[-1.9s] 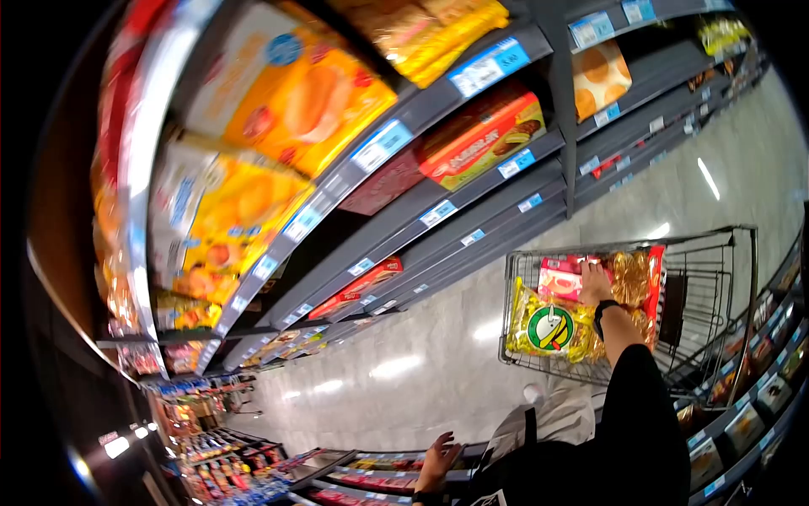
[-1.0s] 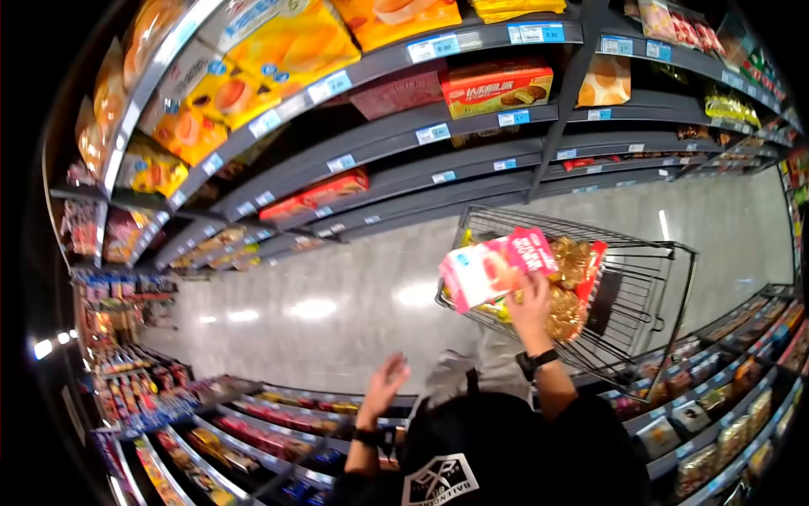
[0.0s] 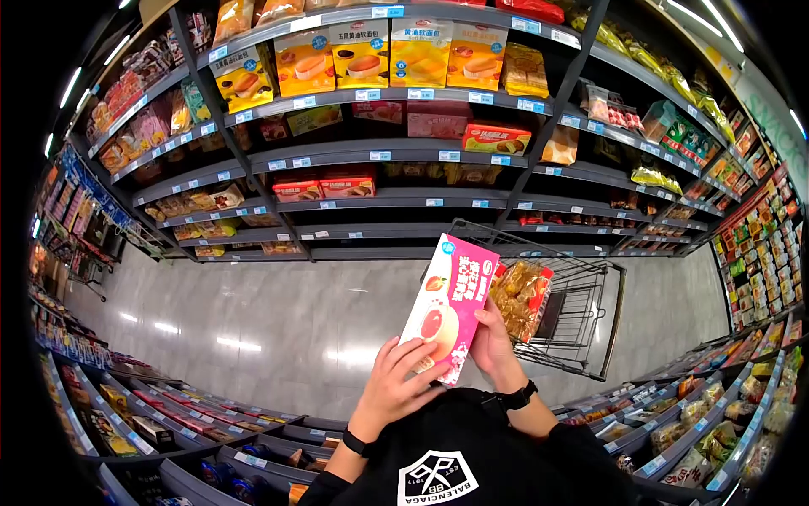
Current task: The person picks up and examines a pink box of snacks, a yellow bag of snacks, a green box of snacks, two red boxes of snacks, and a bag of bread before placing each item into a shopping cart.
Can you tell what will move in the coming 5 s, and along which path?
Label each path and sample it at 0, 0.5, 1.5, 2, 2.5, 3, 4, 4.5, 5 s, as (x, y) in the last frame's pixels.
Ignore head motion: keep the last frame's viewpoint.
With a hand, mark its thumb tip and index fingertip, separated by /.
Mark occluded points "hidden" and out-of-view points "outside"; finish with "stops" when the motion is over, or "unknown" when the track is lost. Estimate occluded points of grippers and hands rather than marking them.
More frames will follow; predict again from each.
pink snack box: (449, 309) (412, 294) (357, 219) (301, 206) (275, 193) (290, 208) (376, 139) hidden hidden
left hand: (436, 384)/(446, 363) (390, 315)/(390, 297) (317, 240)/(305, 240) (271, 230)/(260, 211) (238, 222)/(240, 194) (247, 214)/(260, 218) (285, 180)/(284, 168) (298, 173)/(300, 163) (290, 210)/(303, 197)
right hand: (479, 307)/(469, 281) (439, 271)/(422, 263) (409, 181)/(392, 176) (344, 176)/(340, 166) (309, 171)/(319, 165) (331, 171)/(324, 188) (374, 132)/(384, 124) (381, 139)/(389, 133) (380, 391)/(378, 391)

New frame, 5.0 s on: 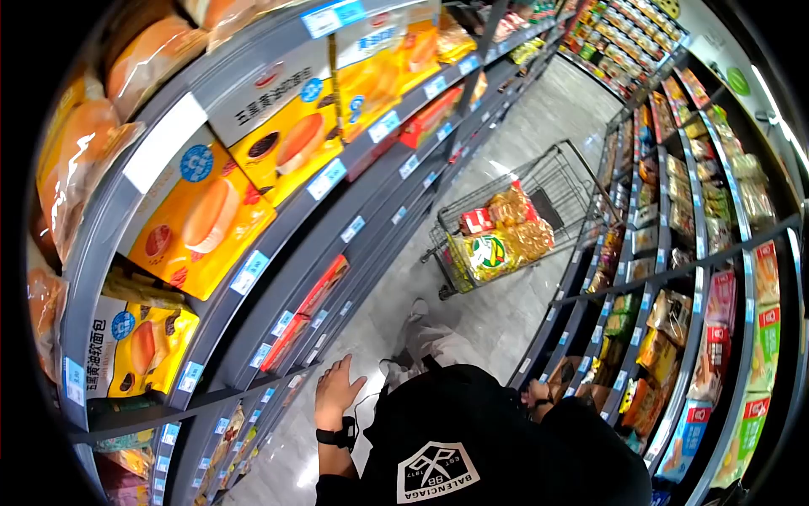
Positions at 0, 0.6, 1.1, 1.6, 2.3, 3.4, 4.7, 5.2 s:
yellow snack bag with green logo: (484, 254) (484, 254) (484, 254) (484, 254) (477, 262) (578, 196) (610, 191) (582, 168)
left hand: (364, 378)/(348, 353) (468, 375)/(450, 352) (531, 341)/(511, 322) (520, 284)/(502, 270) (541, 342)/(527, 344) (535, 298)/(508, 283) (615, 203)/(598, 196) (591, 188)/(574, 181)
right hand: (526, 375)/(523, 376) (557, 350)/(556, 346) (572, 329)/(569, 327) (544, 260)/(542, 256) (487, 260)/(493, 250) (582, 214)/(579, 210) (649, 187)/(646, 184) (596, 209)/(595, 192)

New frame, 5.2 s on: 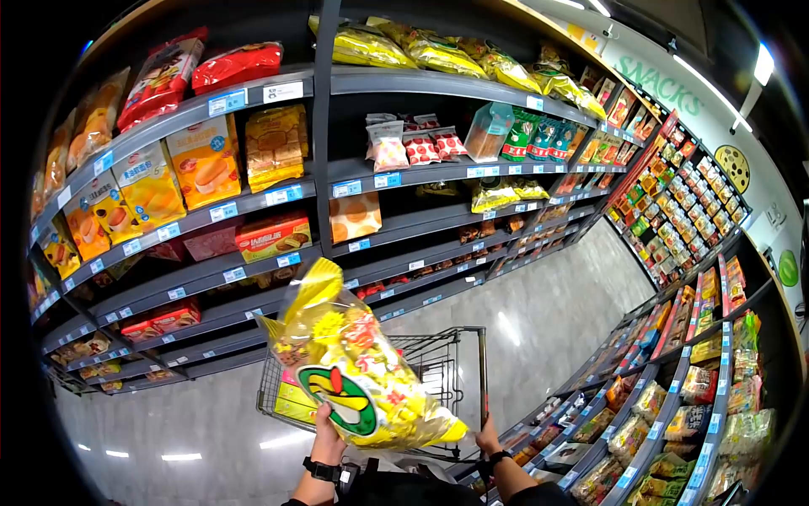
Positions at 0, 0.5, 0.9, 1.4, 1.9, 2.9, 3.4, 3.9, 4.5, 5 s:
yellow snack bag with green logo: (356, 373) (351, 397) (450, 378) (535, 351) (593, 303) (598, 220) (602, 208) (595, 202) (581, 187) (545, 219)
wire shopping cart: (386, 386) (391, 379) (360, 367) (320, 367) stops
left hand: (323, 401)/(341, 382) (340, 434)/(361, 415) (422, 421)/(423, 392) (518, 369)/(501, 356) (560, 319)/(540, 306) (568, 216)/(566, 221) (596, 227)/(580, 209) (599, 190)/(590, 189) (587, 211)/(561, 205) (540, 247)/(533, 244)
right hand: (468, 427)/(485, 407) (471, 410)/(486, 382) (471, 404)/(456, 391) (546, 367)/(519, 338) (603, 348)/(597, 312) (607, 242)/(602, 238) (610, 223)/(604, 220) (605, 212)/(597, 208) (610, 215)/(599, 196) (573, 219)/(548, 202)

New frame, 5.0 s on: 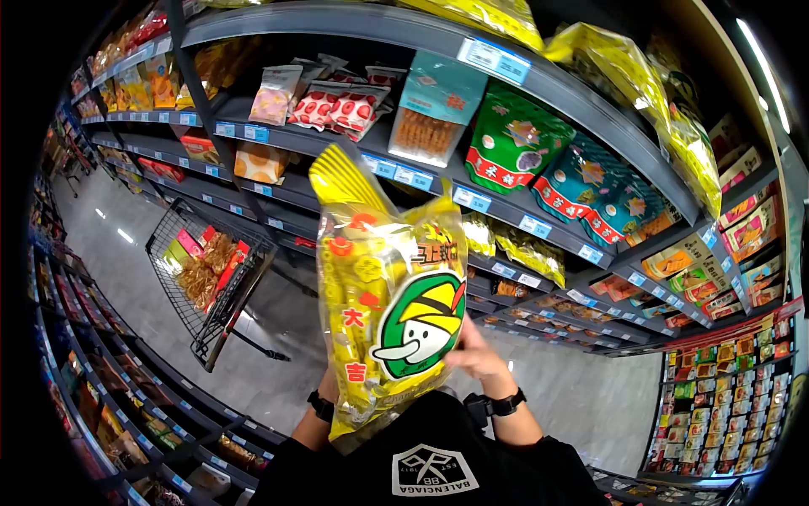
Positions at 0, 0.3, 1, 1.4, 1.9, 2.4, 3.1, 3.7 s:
yellow snack bag with green logo: (392, 304) (367, 287) (384, 210) (394, 214) (371, 198) stops
wire shopping cart: (209, 272) (209, 272) (209, 272) (209, 272) (209, 272) (203, 264) (187, 247) (167, 239)
left hand: (347, 335)/(368, 324) (316, 296)/(328, 280) (317, 282)/(295, 260) (303, 312)/(284, 300) (233, 373)/(219, 364) (195, 413)/(184, 409) (157, 376)/(149, 374) (125, 369)/(118, 360)
right hand: (439, 349)/(447, 285) (394, 316)/(411, 275) (401, 197)/(415, 191) (403, 199)/(410, 195) (322, 239)/(321, 230) (254, 296)/(272, 258) (230, 260)/(230, 238) (170, 313)/(182, 312)

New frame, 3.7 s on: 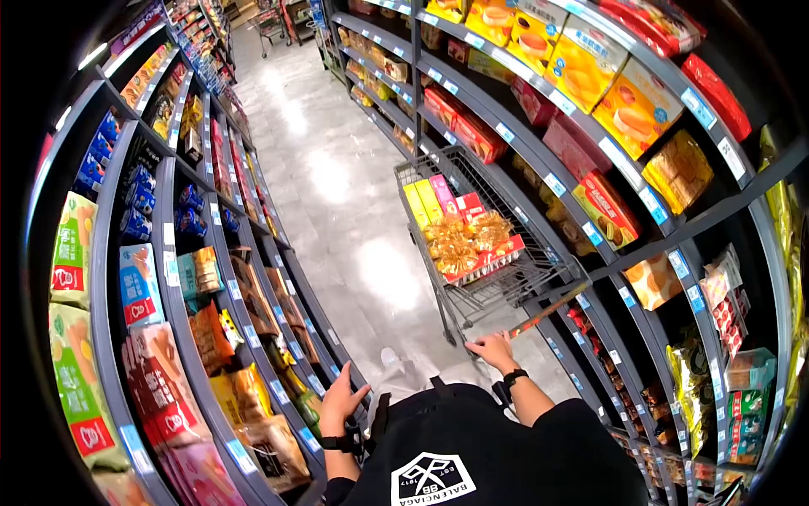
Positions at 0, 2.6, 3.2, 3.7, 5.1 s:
wire shopping cart: (480, 243) (462, 247) stops
pink snack box: (444, 195) (412, 159) (320, 120) (337, 89) (326, 103)
left hand: (368, 385)/(346, 358) (300, 244)/(297, 237) (304, 119)/(316, 115) (323, 90)/(330, 87) (319, 71)/(325, 83)
right hand: (466, 344)/(475, 345) (400, 152)/(424, 155) (330, 104)/(339, 101) (350, 95)/(374, 98) (313, 73)/(345, 81)

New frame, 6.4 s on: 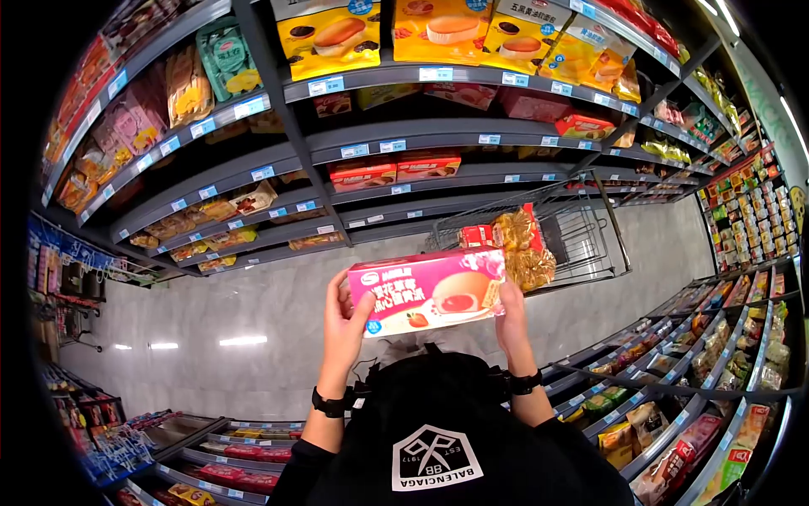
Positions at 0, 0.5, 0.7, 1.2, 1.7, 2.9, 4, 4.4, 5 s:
pink snack box: (427, 292) (500, 264) (519, 219) (550, 240) (488, 121) (465, 108) stops
green snack box: (470, 274) (470, 274) (470, 274) (470, 274) (470, 274) (470, 274) (457, 268) (472, 232) (462, 274)
left hand: (377, 298)/(354, 267) (513, 275)/(502, 208) (527, 244)/(503, 179) (535, 258)/(541, 210) (470, 129)/(484, 99) (476, 146)/(481, 134) (422, 314)/(409, 299) (420, 300)/(413, 284) (416, 249)/(418, 238)
right hand: (505, 279)/(492, 264) (511, 240)/(491, 233) (554, 221)/(537, 209) (571, 242)/(580, 221) (572, 257)/(578, 253) (538, 240)/(535, 239) (475, 263)/(474, 258) (481, 247)/(487, 236) (510, 286)/(510, 263)

